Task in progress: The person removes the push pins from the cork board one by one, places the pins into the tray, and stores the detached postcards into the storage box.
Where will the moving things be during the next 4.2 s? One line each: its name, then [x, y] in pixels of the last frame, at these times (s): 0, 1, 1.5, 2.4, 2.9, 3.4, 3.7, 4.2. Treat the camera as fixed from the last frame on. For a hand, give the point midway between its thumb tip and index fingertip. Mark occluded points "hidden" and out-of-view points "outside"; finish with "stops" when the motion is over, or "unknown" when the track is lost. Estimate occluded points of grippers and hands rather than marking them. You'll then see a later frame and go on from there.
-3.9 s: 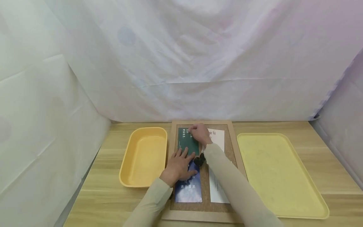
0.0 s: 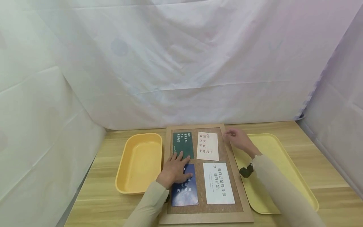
small metal push pin: [225, 133] [238, 138] [239, 138] hidden hidden hidden hidden hidden
right hand: [227, 135] [241, 140] [242, 140] [242, 139] [242, 140] [242, 139] [238, 136] [225, 136]

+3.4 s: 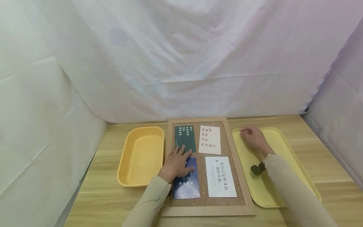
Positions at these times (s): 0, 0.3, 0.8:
right hand: [245, 133] [241, 131] [228, 131]

